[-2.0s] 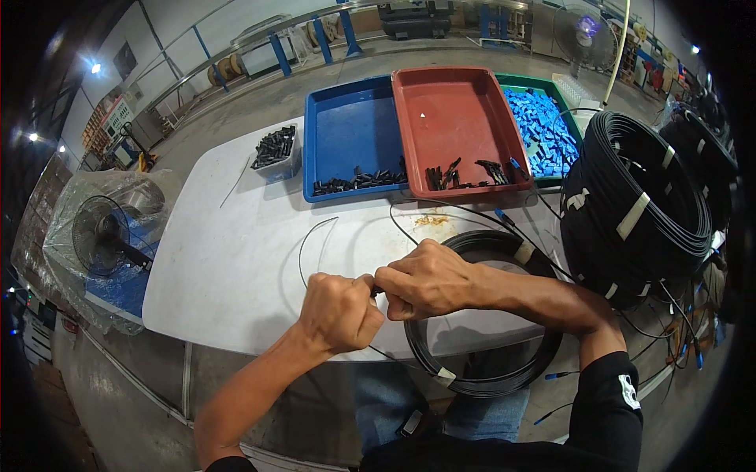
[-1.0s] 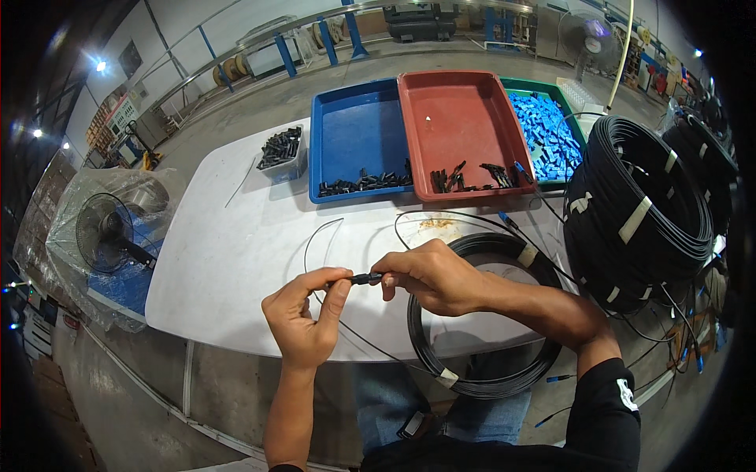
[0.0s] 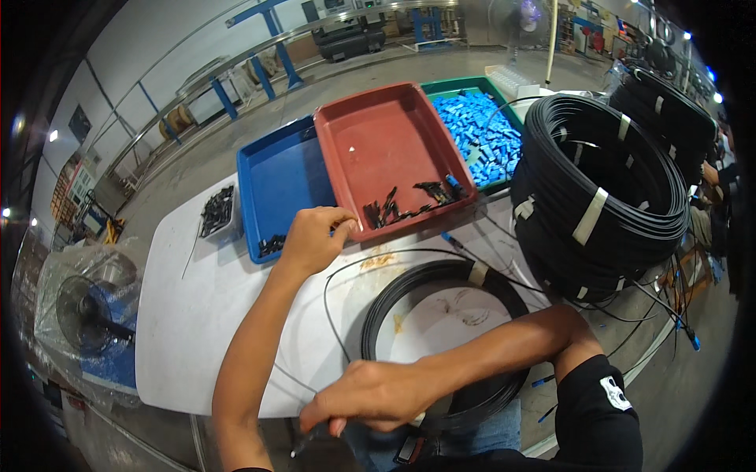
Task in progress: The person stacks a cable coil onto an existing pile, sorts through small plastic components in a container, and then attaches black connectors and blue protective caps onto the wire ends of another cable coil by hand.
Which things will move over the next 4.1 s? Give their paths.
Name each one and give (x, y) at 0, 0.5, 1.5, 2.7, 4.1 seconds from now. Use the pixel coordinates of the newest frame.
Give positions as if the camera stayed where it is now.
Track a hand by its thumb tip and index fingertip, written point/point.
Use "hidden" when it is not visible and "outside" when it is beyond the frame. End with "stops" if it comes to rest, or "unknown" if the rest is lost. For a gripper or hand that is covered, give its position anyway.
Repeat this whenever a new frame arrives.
cable end with black connector: (305, 441) hidden hidden (281, 318) (271, 369)
left hand: (351, 221)/(352, 219) (373, 229)/(386, 222) (400, 224)/(408, 220) (246, 316)/(246, 312) (245, 356)/(248, 361)
right hand: (333, 422)/(304, 422) (330, 433)/(296, 416) (324, 420)/(300, 397) (300, 319)/(284, 313) (297, 378)/(271, 365)

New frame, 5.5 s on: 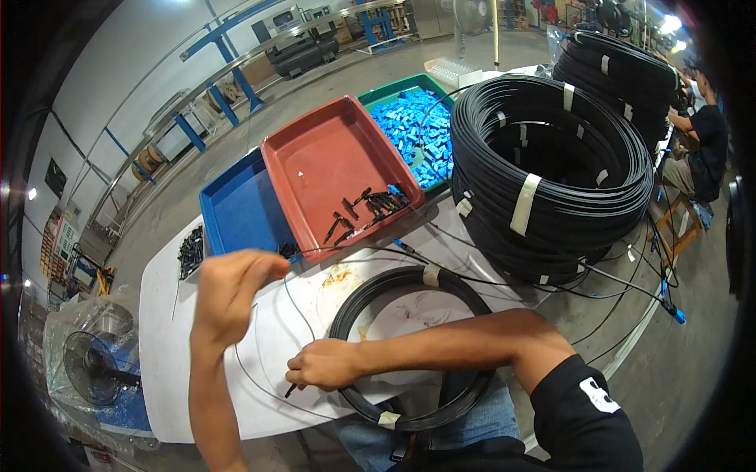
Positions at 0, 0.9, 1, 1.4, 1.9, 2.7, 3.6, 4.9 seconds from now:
cable end with black connector: (292, 388) hidden hidden hidden (278, 366) (271, 336) (279, 352) (298, 367)
blue connector cap: hidden hidden hidden hidden (218, 222) (242, 381) (266, 373) (284, 377)
left hand: (266, 261)/(279, 265) (400, 147)/(393, 132) (397, 149)/(392, 137) (396, 142)/(397, 131) (212, 226)/(212, 204) (237, 387)/(229, 367) (263, 380)/(254, 366) (283, 375)/(274, 375)
right hand: (308, 384)/(300, 377) (292, 397)/(275, 392) (285, 393)/(267, 388) (291, 390)/(276, 386) (297, 364)/(291, 356) (279, 336)/(288, 335) (291, 350)/(293, 344) (305, 364)/(306, 361)

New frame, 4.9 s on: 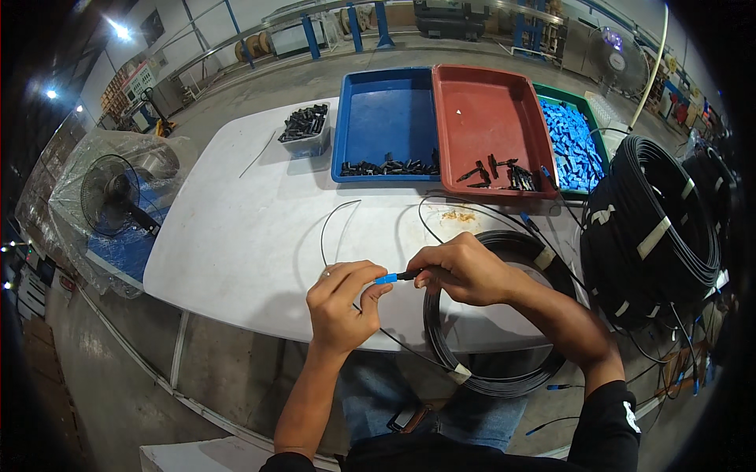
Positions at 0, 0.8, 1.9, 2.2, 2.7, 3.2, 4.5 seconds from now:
cable end with black connector: (406, 276) (403, 289) (399, 295) (399, 297) (403, 297) (398, 294) (412, 261)
blue connector cap: (386, 280) (392, 290) (380, 299) (383, 301) (393, 299) (387, 296) (397, 255)
left hand: (385, 277)/(378, 272) (374, 291)/(384, 285) (378, 310)/(374, 301) (371, 310)/(379, 304) (390, 308)/(384, 310) (379, 302)/(375, 303) (382, 268)/(369, 233)
right hand: (418, 277)/(417, 275) (410, 289)/(410, 288) (414, 300)/(408, 290) (417, 299)/(412, 293) (423, 299)/(415, 292) (422, 307)/(412, 298) (414, 258)/(405, 271)

